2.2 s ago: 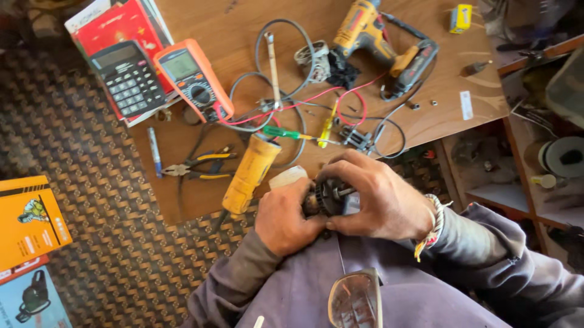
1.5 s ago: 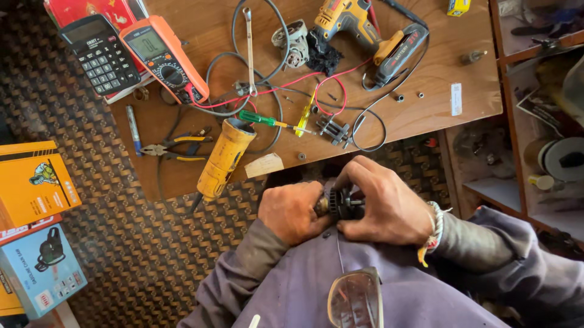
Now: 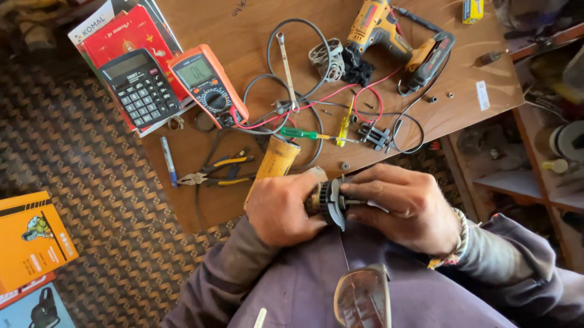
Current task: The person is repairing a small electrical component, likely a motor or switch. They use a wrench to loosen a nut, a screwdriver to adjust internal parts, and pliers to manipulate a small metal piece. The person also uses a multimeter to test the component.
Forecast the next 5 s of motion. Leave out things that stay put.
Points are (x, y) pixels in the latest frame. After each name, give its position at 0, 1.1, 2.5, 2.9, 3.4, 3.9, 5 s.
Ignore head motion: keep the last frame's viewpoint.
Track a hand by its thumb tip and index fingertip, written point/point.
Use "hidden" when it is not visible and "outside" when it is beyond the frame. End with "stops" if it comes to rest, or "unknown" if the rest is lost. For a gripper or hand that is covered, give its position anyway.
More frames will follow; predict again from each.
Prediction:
motor armature with fan and bearing plate: (318, 201) (341, 204) (335, 200) (335, 200) (334, 201) (336, 201) (338, 204)
left hand: (335, 216)/(322, 189) (329, 200)/(322, 200) (333, 193)/(325, 177) (340, 197)/(324, 175) (341, 201)/(324, 177) (343, 204)/(326, 181) (345, 211)/(328, 182)
right hand: (355, 219)/(346, 191) (390, 211)/(373, 191) (401, 232)/(391, 205) (395, 226)/(377, 192) (405, 234)/(379, 203) (381, 215)/(377, 189) (373, 222)/(370, 193)

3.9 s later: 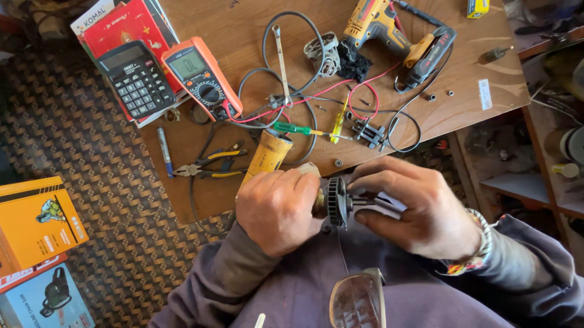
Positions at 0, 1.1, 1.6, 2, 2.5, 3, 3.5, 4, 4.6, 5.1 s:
motor armature with fan and bearing plate: (322, 201) (325, 204) (328, 208) (328, 209) (319, 193) (280, 199) (308, 210) (310, 223) (315, 212) (340, 216)
left hand: (330, 205)/(312, 180) (333, 212)/(315, 182) (335, 212)/(315, 199) (331, 220)/(320, 197) (343, 204)/(331, 179) (298, 206)/(293, 195) (322, 216)/(315, 205) (316, 234)/(319, 218) (320, 216)/(326, 210) (342, 231)/(348, 222)
right hand: (369, 218)/(365, 191) (359, 225)/(357, 195) (366, 228)/(357, 197) (393, 214)/(392, 182) (416, 222)/(425, 217) (419, 243)/(435, 227) (412, 270)/(421, 263) (401, 234)/(411, 227) (413, 217)/(423, 209) (423, 214)/(429, 206)

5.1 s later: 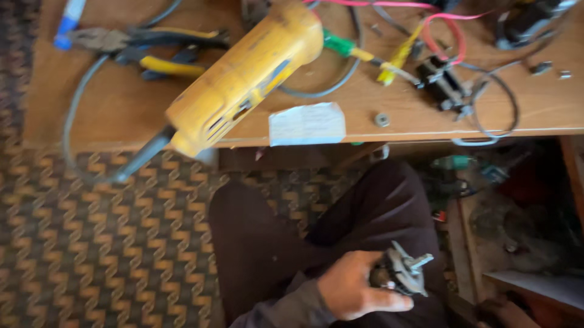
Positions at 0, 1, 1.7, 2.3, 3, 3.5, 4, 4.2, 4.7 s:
motor armature with fan and bearing plate: (391, 274) (341, 256) (322, 243) (307, 242) (300, 238) (328, 263) (345, 274) stops
metal two-jaw bearing puller: (444, 87) (444, 87) (444, 87) (444, 87) (424, 92) (426, 251) (406, 267) (404, 264) (408, 257)
left hand: (402, 304)/(405, 290) (353, 276)/(359, 256) (336, 251)/(341, 238) (322, 253)/(323, 233) (322, 243)/(314, 224) (343, 269)/(321, 254) (357, 281)/(337, 269) (357, 278)/(334, 269) (353, 282)/(333, 268)
right hand: (465, 311)/(467, 300) (422, 274)/(425, 262) (383, 253)/(386, 242) (407, 256)/(413, 237) (429, 101)/(450, 97) (507, 279)/(427, 222) (438, 252)/(417, 250) (429, 246)/(412, 245) (433, 240)/(420, 241)

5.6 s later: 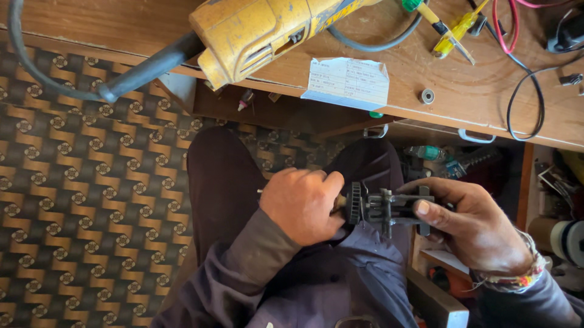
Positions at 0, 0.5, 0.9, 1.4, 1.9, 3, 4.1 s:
motor armature with fan and bearing plate: (340, 202) (339, 198) (324, 170) (331, 173) (316, 170) (319, 177) (324, 176)
metal two-jaw bearing puller: (401, 210) (399, 204) (438, 209) (380, 196) (369, 193) (370, 209) (377, 209)
left hand: (338, 213)/(328, 196) (337, 207)/(327, 192) (351, 178)/(348, 159) (364, 194)/(366, 176) (346, 188)/(345, 173) (347, 204)/(349, 186) (350, 200)/(355, 183)
right hand: (418, 207)/(404, 199) (413, 203)/(400, 198) (463, 205)/(433, 188) (415, 194)/(399, 173) (522, 218)/(437, 196) (533, 252)/(457, 250) (548, 261)/(477, 280)

